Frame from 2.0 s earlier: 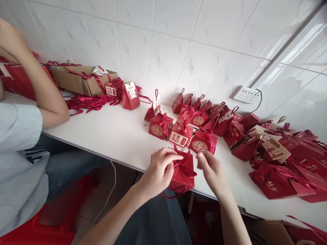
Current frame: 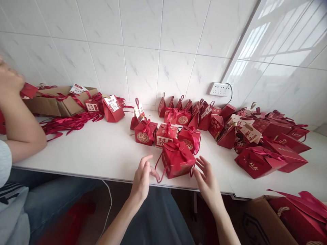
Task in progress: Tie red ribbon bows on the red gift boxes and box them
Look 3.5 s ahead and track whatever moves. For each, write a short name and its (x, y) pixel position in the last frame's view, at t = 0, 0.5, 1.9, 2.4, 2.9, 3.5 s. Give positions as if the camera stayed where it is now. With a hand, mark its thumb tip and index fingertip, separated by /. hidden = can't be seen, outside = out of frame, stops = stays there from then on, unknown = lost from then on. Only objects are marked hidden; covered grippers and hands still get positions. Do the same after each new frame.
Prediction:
red gift box with bow and red cord handles: (178, 159) (178, 159) (202, 181) (210, 187) (273, 193) outside
left hand: (148, 159)/(153, 156) (165, 146)/(168, 146) (218, 212)/(225, 213) (219, 218)/(234, 224) (189, 157)/(187, 160) (207, 181)/(208, 172)
right hand: (193, 167)/(196, 157) (176, 172)/(195, 147) (200, 199)/(226, 162) (208, 201)/(241, 168) (265, 214)/outside unknown

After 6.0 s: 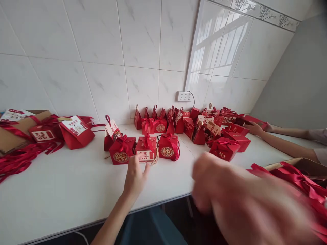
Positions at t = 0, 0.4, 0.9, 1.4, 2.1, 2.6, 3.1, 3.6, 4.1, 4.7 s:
red gift box with cream label and gold rope handles: (147, 150) (146, 147) (147, 147) (147, 150) (153, 154) (153, 155) (156, 152) stops
red satin ribbon: (147, 141) (146, 140) (145, 139) (147, 147) (152, 143) (153, 144) (154, 142) (155, 142) stops
left hand: (146, 162)/(144, 156) (150, 153)/(136, 141) (146, 157)/(136, 137) (141, 159)/(137, 134) (139, 147)/(143, 143) (140, 145)/(134, 151) (129, 143)/(123, 150) (126, 143)/(120, 150) (121, 142)/(117, 149) (112, 142)/(109, 149)
right hand: (190, 176)/(179, 180) (156, 147)/(154, 138) (159, 139)/(156, 139) (158, 142)/(156, 142) (162, 137)/(165, 143) (163, 137)/(167, 143) (169, 135)/(174, 142) (173, 135)/(177, 142) (177, 134)/(181, 141) (185, 131)/(187, 138)

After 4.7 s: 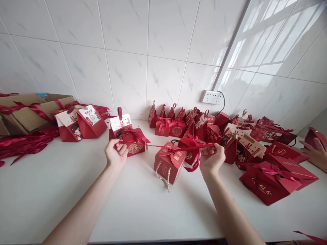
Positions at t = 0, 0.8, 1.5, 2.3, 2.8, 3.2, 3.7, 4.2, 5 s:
red gift box with cream label and gold rope handles: (170, 163) (166, 166) (163, 174) (164, 176) (164, 176) (162, 177) (155, 176) stops
red satin ribbon: (173, 150) (169, 157) (165, 164) (163, 164) (164, 164) (163, 166) (161, 151) (143, 131) (143, 152)
left hand: (120, 139)/(115, 147) (157, 157)/(161, 151) (161, 158)/(163, 162) (158, 157)/(160, 160) (160, 161)/(161, 161) (160, 162)/(161, 164) (150, 144)/(151, 145) (147, 96)/(152, 114) (143, 109)/(141, 126)
right hand: (213, 143)/(214, 154) (172, 153)/(171, 155) (166, 160)/(166, 163) (164, 161)/(166, 162) (165, 160)/(166, 163) (164, 166)/(165, 169) (177, 152)/(178, 157) (174, 143)/(173, 144) (174, 162)/(173, 163)

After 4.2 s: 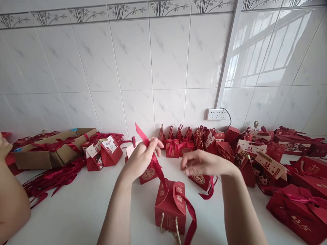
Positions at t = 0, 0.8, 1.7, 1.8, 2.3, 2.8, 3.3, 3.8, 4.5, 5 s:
red gift box with cream label and gold rope handles: (171, 206) (171, 206) (169, 203) (169, 205) (168, 199) (167, 198) (176, 198) (177, 194) (180, 200) (179, 202)
red satin ribbon: (157, 167) (159, 184) (163, 168) (163, 166) (166, 161) (176, 163) (181, 161) (176, 145) (179, 147) (171, 149)
left hand: (158, 138)/(163, 149) (156, 149)/(155, 160) (161, 150)/(162, 142) (162, 147)/(162, 143) (166, 145)/(167, 147) (171, 142)/(171, 151) (168, 142)/(169, 151) (177, 146)/(177, 153) (179, 149)/(181, 155) (169, 140)/(175, 150)
right hand: (184, 176)/(184, 175) (188, 191)/(187, 192) (196, 166)/(196, 168) (191, 165)/(191, 164) (183, 158)/(180, 160) (177, 149)/(175, 140) (184, 141)/(185, 145) (182, 145)/(180, 151) (176, 152)/(181, 153) (181, 163)/(176, 165)

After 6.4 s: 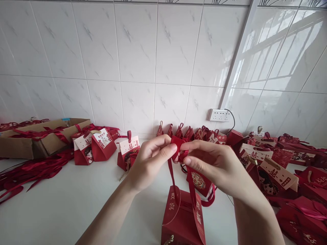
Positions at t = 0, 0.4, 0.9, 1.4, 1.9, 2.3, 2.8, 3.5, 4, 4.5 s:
red gift box with cream label and gold rope handles: (182, 218) (184, 218) (185, 221) (184, 218) (185, 221) (185, 238) outside outside outside outside
red satin ribbon: (178, 148) (180, 145) (193, 178) (186, 198) (187, 201) (187, 222) (182, 231) (177, 229) (177, 219) (184, 216)
left hand: (176, 145)/(175, 156) (176, 144)/(180, 157) (152, 155)/(150, 158) (132, 185)/(131, 188) (164, 196)/(161, 199) (167, 223)/(149, 229) (158, 223)/(142, 231) (163, 224)/(155, 230) (160, 222)/(164, 229) (184, 217)/(196, 228)
right hand: (183, 159)/(178, 151) (185, 145)/(182, 134) (238, 175)/(238, 173) (267, 219)/(267, 212) (221, 218)/(217, 222) (211, 222)/(211, 235) (211, 236)/outside (184, 222)/(180, 232) (181, 217)/(182, 206) (180, 222)/(181, 221)

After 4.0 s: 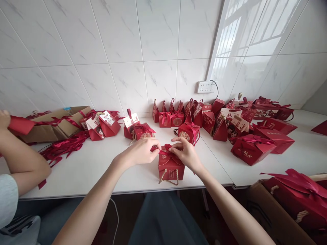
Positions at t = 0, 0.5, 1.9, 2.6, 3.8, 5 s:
red satin ribbon: (167, 149) (171, 147) (171, 151) (170, 152) (170, 156) (168, 157)
left hand: (157, 150)/(160, 154) (169, 145)/(176, 149) (171, 146)/(163, 156) (170, 146)/(164, 157) (160, 153)/(159, 158) (161, 158)/(159, 163)
right hand: (169, 148)/(170, 145) (169, 151)/(169, 151) (171, 150)/(175, 148) (172, 156)/(171, 156) (187, 156)/(181, 160) (177, 160)/(183, 167)

